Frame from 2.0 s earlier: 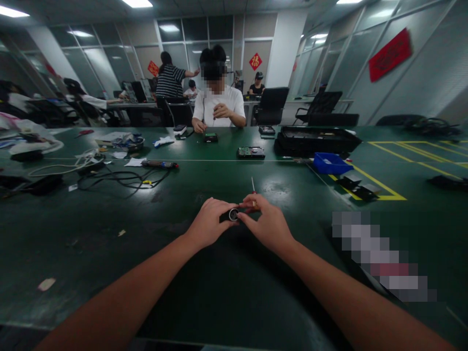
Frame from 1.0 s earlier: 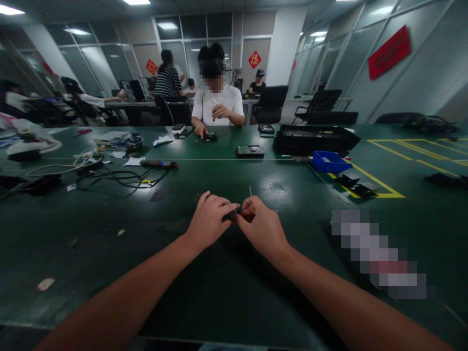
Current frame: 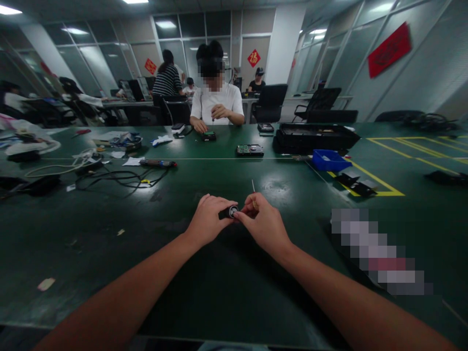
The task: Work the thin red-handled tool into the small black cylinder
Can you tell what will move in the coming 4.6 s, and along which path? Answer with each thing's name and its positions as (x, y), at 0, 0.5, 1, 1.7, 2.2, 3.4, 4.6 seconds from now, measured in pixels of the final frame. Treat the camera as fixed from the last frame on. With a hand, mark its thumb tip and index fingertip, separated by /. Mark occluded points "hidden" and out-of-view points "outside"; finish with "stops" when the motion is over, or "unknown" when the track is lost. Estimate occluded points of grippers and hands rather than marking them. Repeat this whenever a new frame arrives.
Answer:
small black cylinder with silver rim: (230, 212) (232, 218) (232, 222) (233, 217) (224, 207) stops
thin red-handled screwdriver: (255, 197) (255, 197) (256, 199) (257, 191) (251, 204) (253, 200) (249, 211)
left hand: (236, 218)/(237, 205) (238, 225)/(243, 211) (235, 226)/(246, 213) (236, 224)/(242, 212) (230, 214)/(231, 199) (232, 217)/(234, 202) (232, 216)/(233, 202)
right hand: (238, 213)/(244, 207) (238, 218)/(244, 204) (238, 221)/(244, 202) (248, 211)/(242, 196) (257, 204)/(252, 198) (263, 190)/(257, 194) (245, 207)/(267, 226)

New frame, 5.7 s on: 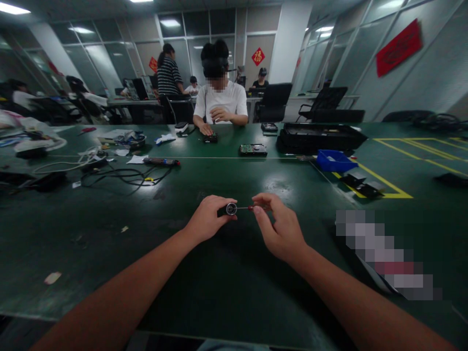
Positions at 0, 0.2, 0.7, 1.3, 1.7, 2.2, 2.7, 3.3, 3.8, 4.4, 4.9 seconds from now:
right hand: (255, 208)/(251, 199) (262, 195)/(256, 198) (265, 196)/(259, 198) (246, 211)/(259, 219) (253, 210)/(250, 206) (258, 202)/(254, 198) (270, 192)/(263, 194) (252, 208)/(252, 204) (260, 196)/(255, 197) (263, 195)/(259, 197) (249, 208)/(256, 213)

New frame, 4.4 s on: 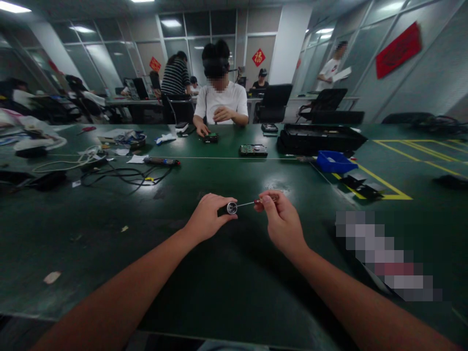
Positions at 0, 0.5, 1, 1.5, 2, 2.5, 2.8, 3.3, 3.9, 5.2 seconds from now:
right hand: (264, 195)/(259, 197) (250, 208)/(257, 213) (258, 202)/(255, 199) (272, 190)/(266, 194) (251, 205)/(256, 209) (263, 196)/(258, 196) (273, 188)/(267, 192) (260, 198)/(257, 198) (254, 209)/(250, 205) (254, 202)/(256, 205)

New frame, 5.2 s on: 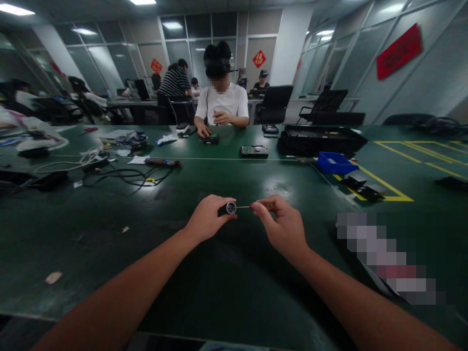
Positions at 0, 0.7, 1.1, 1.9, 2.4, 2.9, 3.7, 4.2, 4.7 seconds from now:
right hand: (255, 203)/(256, 206) (254, 212)/(248, 210) (270, 190)/(264, 197) (254, 202)/(261, 212) (256, 207)/(252, 204) (259, 203)/(253, 203) (267, 192)/(261, 197) (258, 203)/(254, 202) (260, 201)/(256, 201)

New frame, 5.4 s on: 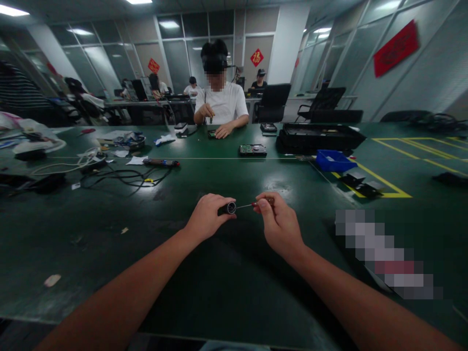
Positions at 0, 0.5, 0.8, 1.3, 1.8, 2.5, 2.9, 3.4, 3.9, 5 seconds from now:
small black cylinder with silver rim: (228, 208) (228, 209) (228, 208) (227, 206) (228, 207) (229, 208) (232, 211) (234, 216) (236, 222) (229, 208)
thin red-handled screwdriver: (255, 204) (259, 205) (262, 199) (265, 196) (254, 210) (256, 211) (257, 214) (254, 209) (251, 212) (255, 204)
left hand: (234, 216)/(236, 202) (234, 218)/(237, 204) (235, 214)/(235, 201) (235, 213)/(235, 198) (235, 213)/(235, 198) (237, 215)/(236, 200) (240, 220)/(242, 206) (243, 225)/(245, 210) (243, 232)/(246, 218) (235, 214)/(237, 200)
right hand: (262, 199)/(257, 200) (264, 199)/(259, 200) (259, 198)/(259, 194) (259, 195)/(258, 192) (242, 213)/(241, 205) (251, 212)/(241, 205) (244, 214)/(237, 209) (242, 213)/(243, 207) (242, 218)/(243, 213) (256, 204)/(252, 199)

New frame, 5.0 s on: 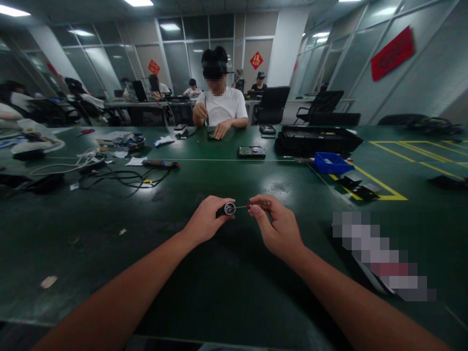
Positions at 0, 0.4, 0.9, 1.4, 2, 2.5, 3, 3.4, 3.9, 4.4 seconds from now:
thin red-handled screwdriver: (252, 206) (252, 210) (249, 212) (261, 199) (251, 205) (248, 208) (254, 202) (256, 202) (251, 208) (250, 215)
right hand: (253, 206)/(250, 200) (247, 211)/(251, 211) (249, 214)/(243, 213) (272, 189)/(266, 194) (252, 205)/(252, 203) (250, 212)/(246, 208) (263, 194)/(256, 198) (265, 193)/(259, 197) (250, 206)/(255, 213) (243, 214)/(255, 221)

